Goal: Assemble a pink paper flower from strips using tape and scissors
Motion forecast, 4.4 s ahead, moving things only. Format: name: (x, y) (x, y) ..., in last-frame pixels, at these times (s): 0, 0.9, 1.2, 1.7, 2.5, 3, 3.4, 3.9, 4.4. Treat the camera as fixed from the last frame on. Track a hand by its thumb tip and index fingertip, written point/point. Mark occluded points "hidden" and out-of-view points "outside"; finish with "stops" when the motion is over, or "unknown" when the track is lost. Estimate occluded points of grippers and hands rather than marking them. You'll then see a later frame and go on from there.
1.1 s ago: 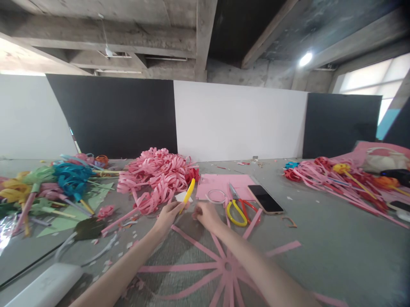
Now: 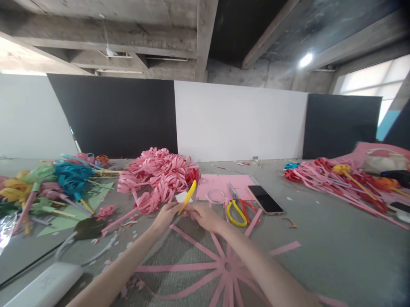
yellow utility knife: (190, 194) (193, 203) (195, 211) (196, 206) (191, 211) stops
white tape roll: (217, 196) (217, 196) (217, 196) (217, 196) (213, 197) (225, 213) (231, 214) (239, 215) (228, 217)
small pink paper disc: hidden hidden hidden (211, 200) (203, 223) (194, 245) (172, 292) (194, 252) (209, 225)
left hand: (187, 204)/(188, 209) (185, 210)/(188, 208) (184, 215)/(186, 215) (193, 208)/(191, 201) (206, 219)/(205, 222) (199, 247)/(199, 249) (173, 294)/(171, 293) (217, 264)/(231, 256) (211, 225)/(210, 221)
right hand: (195, 212)/(191, 216) (205, 198)/(203, 204) (212, 190)/(208, 195) (214, 198)/(212, 195) (207, 197)/(207, 193) (223, 232)/(215, 228) unknown

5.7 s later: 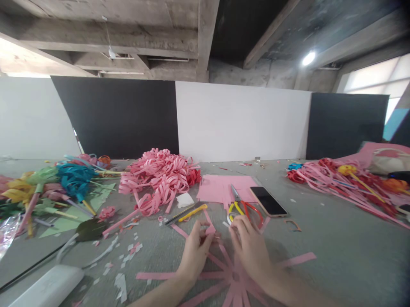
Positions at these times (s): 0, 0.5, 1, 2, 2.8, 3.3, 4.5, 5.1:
white tape roll: (236, 224) (233, 227) (233, 227) (231, 231) (242, 233) (242, 232) (235, 229) (234, 231)
small pink paper disc: (210, 230) (215, 236) (216, 238) (216, 237) (218, 240) (218, 242) (215, 236) (215, 237)
left hand: (215, 230)/(213, 226) (219, 233)/(219, 242) (220, 236)/(220, 247) (219, 236)/(220, 247) (214, 243)/(221, 249) (218, 246)/(219, 253) (218, 234)/(220, 236) (215, 240)/(219, 238)
right hand: (233, 228)/(230, 230) (228, 236)/(226, 241) (227, 238)/(225, 241) (230, 237)/(220, 227) (227, 241)/(224, 247) (229, 245)/(228, 251) (229, 237)/(221, 239) (229, 241)/(222, 233)

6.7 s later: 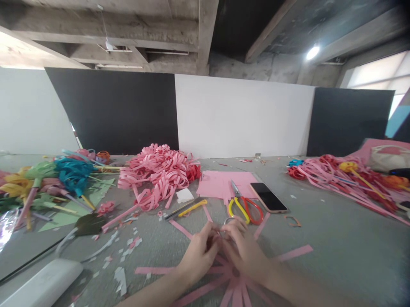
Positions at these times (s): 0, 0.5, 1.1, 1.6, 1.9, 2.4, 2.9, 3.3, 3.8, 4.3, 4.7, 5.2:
small pink paper disc: (217, 234) (216, 235) (217, 237) (218, 240) (218, 240) (218, 237) (218, 235) (218, 235) (210, 226) (215, 230) (218, 235) (218, 237)
left hand: (217, 240)/(222, 240) (216, 239)/(216, 247) (218, 239)/(214, 247) (221, 243)/(221, 252) (222, 240)/(221, 250) (222, 236)/(219, 248) (220, 234)/(218, 245) (220, 234)/(217, 245) (215, 225)/(215, 232) (216, 229)/(219, 235) (217, 233)/(219, 227) (216, 235)/(219, 229)
right hand: (227, 240)/(221, 236) (229, 241)/(221, 234) (226, 240)/(225, 247) (226, 243)/(229, 253) (225, 242)/(227, 252) (228, 238)/(228, 248) (228, 238)/(230, 248) (228, 238)/(229, 247) (230, 229)/(227, 233) (229, 230)/(221, 227) (230, 230)/(224, 214) (230, 235)/(223, 226)

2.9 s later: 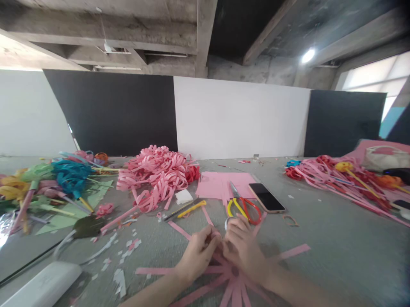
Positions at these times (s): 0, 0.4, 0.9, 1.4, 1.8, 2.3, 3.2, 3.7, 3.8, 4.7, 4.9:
small pink paper disc: (217, 235) (217, 236) (210, 227) (214, 231) (217, 235) stops
left hand: (219, 234)/(217, 246) (219, 235)/(217, 246) (214, 226)/(215, 233) (215, 229)/(218, 236) (216, 233)/(218, 227) (215, 236)/(218, 229) (217, 237)/(221, 233) (220, 238)/(222, 236) (219, 238)/(222, 237) (214, 241)/(220, 236) (214, 240)/(219, 240)
right hand: (227, 238)/(229, 248) (227, 238)/(228, 248) (229, 229)/(226, 233) (228, 231)/(220, 227) (229, 230)/(223, 215) (229, 235)/(222, 226) (227, 235)/(221, 228) (226, 236)/(221, 229) (226, 235)/(221, 229) (227, 239)/(221, 235) (228, 239)/(225, 243)

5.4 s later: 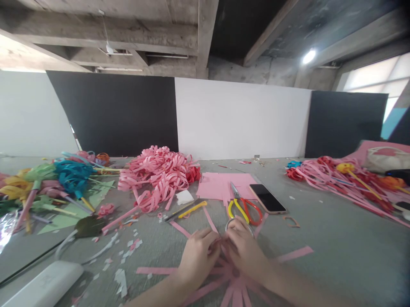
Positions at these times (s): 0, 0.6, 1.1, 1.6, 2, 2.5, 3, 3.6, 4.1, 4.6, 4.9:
small pink paper disc: (219, 240) (217, 240) (219, 238) (211, 227) (215, 230) (215, 233) (217, 237) (218, 239) (218, 238) (218, 242) (220, 246)
left hand: (215, 242)/(219, 249) (216, 244)/(217, 251) (221, 236)/(220, 245) (218, 227)/(217, 227) (217, 235)/(221, 235) (214, 233)/(216, 231) (215, 240)/(220, 237) (213, 241)/(221, 238) (215, 240)/(219, 239) (217, 242)/(223, 252) (221, 246)/(225, 254)
right hand: (227, 238)/(225, 245) (227, 241)/(225, 246) (229, 240)/(226, 247) (232, 231)/(226, 231) (228, 233)/(220, 231) (227, 237)/(219, 224) (228, 240)/(221, 230) (228, 240)/(221, 232) (229, 239)/(223, 240) (228, 242)/(227, 248) (230, 245)/(230, 255)

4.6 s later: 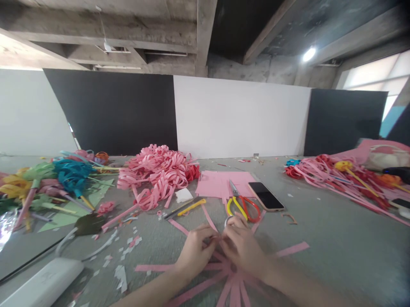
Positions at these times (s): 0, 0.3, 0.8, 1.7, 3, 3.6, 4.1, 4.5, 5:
white tape roll: (235, 225) (234, 225) (233, 225) (235, 210) (209, 215) (204, 218) (211, 209) (213, 212) (221, 218)
small pink paper disc: (217, 239) (218, 242) (216, 234) (209, 231) (206, 225) (205, 224) (208, 230) (214, 242) (217, 244)
left hand: (215, 239)/(221, 248) (219, 243)/(223, 250) (220, 239)/(219, 242) (213, 228)/(212, 239) (209, 227)/(209, 229) (209, 225)/(209, 232) (214, 233)/(214, 236) (219, 248)/(220, 248) (224, 246)/(229, 249)
right hand: (226, 239)/(225, 244) (228, 242)/(227, 251) (228, 237)/(226, 245) (239, 222)/(225, 209) (217, 222)/(207, 207) (211, 225)/(208, 218) (217, 213)/(210, 213) (217, 213)/(214, 216) (222, 206)/(227, 213)

